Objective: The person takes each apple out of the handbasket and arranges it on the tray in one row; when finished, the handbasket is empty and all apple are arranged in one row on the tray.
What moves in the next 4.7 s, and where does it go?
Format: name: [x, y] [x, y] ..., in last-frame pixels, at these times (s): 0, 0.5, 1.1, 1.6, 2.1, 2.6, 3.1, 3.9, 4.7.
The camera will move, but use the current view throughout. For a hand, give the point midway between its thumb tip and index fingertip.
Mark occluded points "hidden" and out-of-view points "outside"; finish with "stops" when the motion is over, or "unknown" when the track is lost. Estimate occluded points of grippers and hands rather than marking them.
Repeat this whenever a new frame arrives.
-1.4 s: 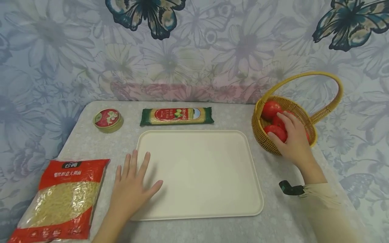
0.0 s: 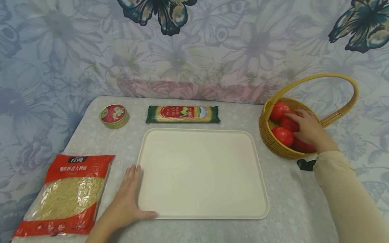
red apple: [291, 123] [293, 123] [294, 123] [299, 118] [299, 118] [294, 121] [262, 125] [222, 128] [192, 138]
right hand: [283, 124] [284, 124] [285, 122] [289, 115] [290, 116] [286, 118] [256, 122] [216, 125] [183, 137]

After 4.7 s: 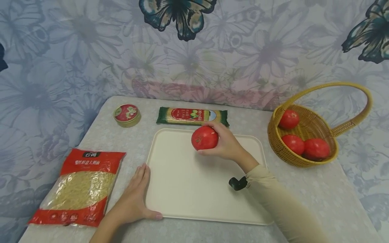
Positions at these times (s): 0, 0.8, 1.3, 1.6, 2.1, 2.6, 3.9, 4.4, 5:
red apple: [205, 139] [191, 143] [181, 147] [176, 147] [168, 146] [166, 146] stops
right hand: [195, 138] [179, 145] [169, 149] [164, 150] [154, 147] [154, 147] [152, 151] [157, 148] [173, 143]

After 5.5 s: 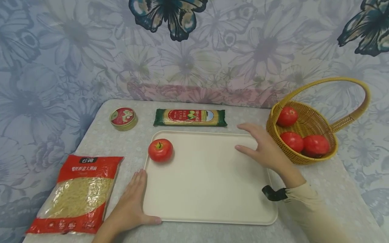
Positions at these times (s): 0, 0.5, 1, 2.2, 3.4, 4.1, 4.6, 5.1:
red apple: [316, 145] [316, 145] [316, 145] [315, 142] [317, 132] [283, 129] [234, 141] [202, 148]
right hand: [231, 137] [296, 132] [306, 140] [307, 142] [310, 128] [274, 126] [225, 139] [193, 147]

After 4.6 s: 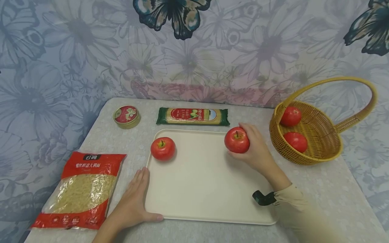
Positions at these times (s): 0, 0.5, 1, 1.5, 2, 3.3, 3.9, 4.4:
red apple: [237, 140] [205, 147] [193, 148] stops
right hand: [228, 138] [196, 146] [185, 147] [184, 150] [185, 149] [293, 129] [286, 132] [290, 136]

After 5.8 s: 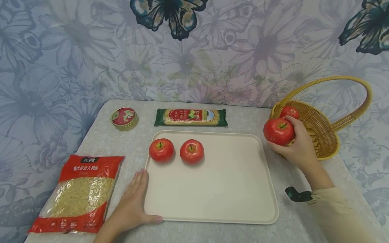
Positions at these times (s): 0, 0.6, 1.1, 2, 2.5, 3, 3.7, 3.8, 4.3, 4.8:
red apple: [279, 132] [240, 144] [224, 150] [220, 152] stops
right hand: [271, 130] [232, 144] [216, 149] [213, 152] [219, 148] [257, 135] [282, 118] [283, 117] [278, 119] [275, 117]

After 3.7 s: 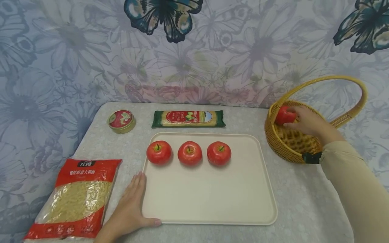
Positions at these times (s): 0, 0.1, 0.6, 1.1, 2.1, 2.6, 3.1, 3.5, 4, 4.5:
red apple: [285, 115] [285, 115] [284, 117] [283, 117] [288, 130] [297, 125] [299, 131] [277, 134] [256, 146] [252, 152]
right hand: [279, 118] [280, 117] [275, 119] [273, 117] [280, 130] [291, 126] [289, 129] [269, 134] [248, 147] [245, 152]

